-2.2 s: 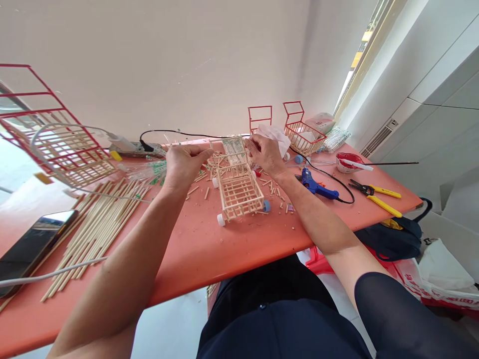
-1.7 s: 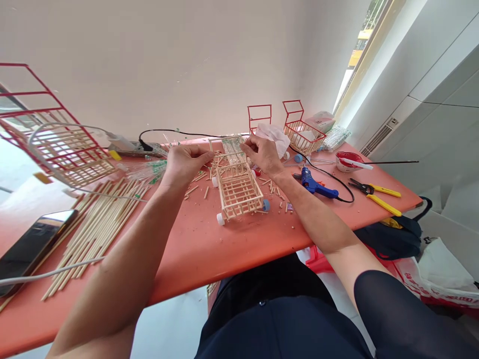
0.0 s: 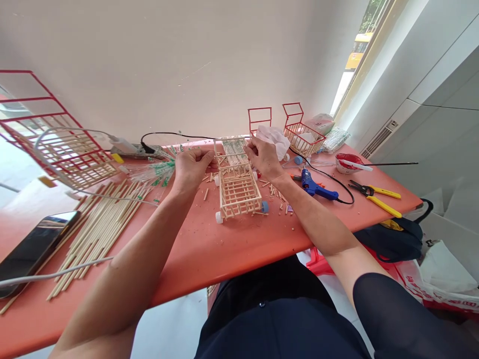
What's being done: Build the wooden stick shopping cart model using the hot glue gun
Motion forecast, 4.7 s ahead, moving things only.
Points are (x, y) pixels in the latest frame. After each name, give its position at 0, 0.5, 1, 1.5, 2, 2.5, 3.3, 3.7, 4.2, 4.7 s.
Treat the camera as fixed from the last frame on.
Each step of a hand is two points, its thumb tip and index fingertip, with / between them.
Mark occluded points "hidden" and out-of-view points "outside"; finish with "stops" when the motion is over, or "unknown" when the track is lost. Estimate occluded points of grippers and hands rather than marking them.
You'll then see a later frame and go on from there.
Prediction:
right hand: (243, 147)/(249, 153) (244, 148)/(250, 153) (242, 146)/(248, 151) (241, 146)/(251, 153) (242, 146)/(250, 153) (243, 147)/(250, 153) (242, 147)/(251, 153) (255, 137)/(250, 140) unknown

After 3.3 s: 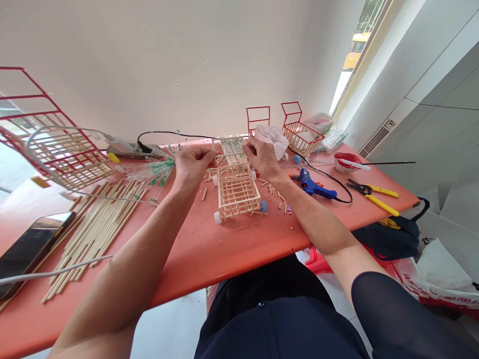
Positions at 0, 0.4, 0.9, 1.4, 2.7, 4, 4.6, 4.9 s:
right hand: (240, 146)/(249, 153) (253, 136)/(249, 139) unknown

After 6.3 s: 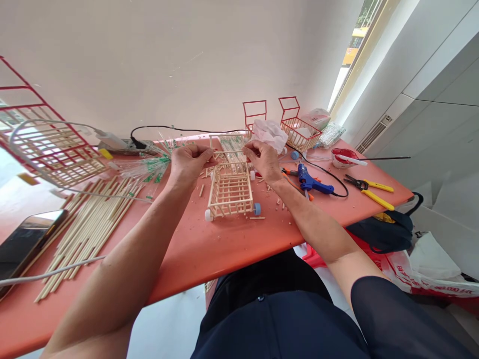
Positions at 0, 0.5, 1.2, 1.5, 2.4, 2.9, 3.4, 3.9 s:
unpainted wooden stick shopping cart model: (231, 186) (231, 186) (232, 186) (232, 186) (232, 187) (232, 186) (241, 174) (253, 170)
left hand: (214, 151)/(211, 152) (213, 145)/(211, 149) (214, 150)/(212, 152) (214, 148)/(213, 150) (216, 149)/(212, 153) (214, 147)/(214, 151) (209, 149)/(213, 147) (236, 176)/(230, 178)
right hand: (238, 147)/(242, 152) (236, 143)/(241, 151) (238, 145)/(241, 152) (240, 142)/(241, 152) (233, 145)/(241, 155) (235, 142)/(244, 154) (253, 130)/(252, 143) (266, 124)/(259, 133)

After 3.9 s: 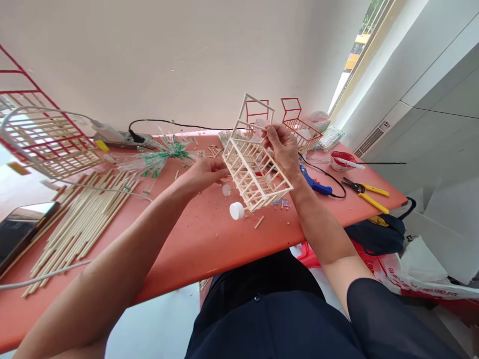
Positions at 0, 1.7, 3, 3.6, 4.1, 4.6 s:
unpainted wooden stick shopping cart model: (254, 170) (246, 185) (242, 195) (240, 195) stops
right hand: (269, 124)/(261, 132) (249, 138)/(249, 147) (238, 151)/(248, 161) (239, 148)/(247, 159) (245, 146)/(243, 156) (238, 149)/(245, 155)

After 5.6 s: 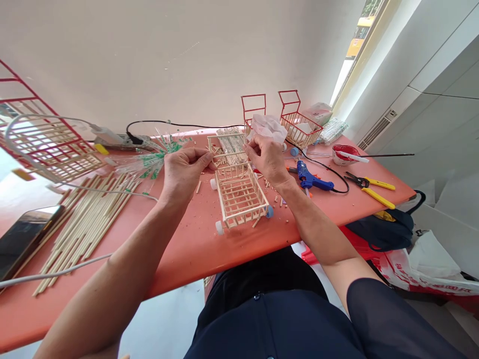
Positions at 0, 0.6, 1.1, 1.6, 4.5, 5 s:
unpainted wooden stick shopping cart model: (239, 190) (239, 191) (239, 193) (239, 193) (220, 177) (226, 183)
left hand: (214, 155)/(213, 157) (214, 162)/(212, 156) (225, 188)/(224, 185) (220, 185)/(219, 189) (222, 167)/(221, 177) unknown
right hand: (240, 144)/(249, 153) (231, 154)/(254, 165) (236, 166)/(251, 171) (243, 166)/(255, 171) (247, 193)/(249, 189) (238, 137)/(246, 159)

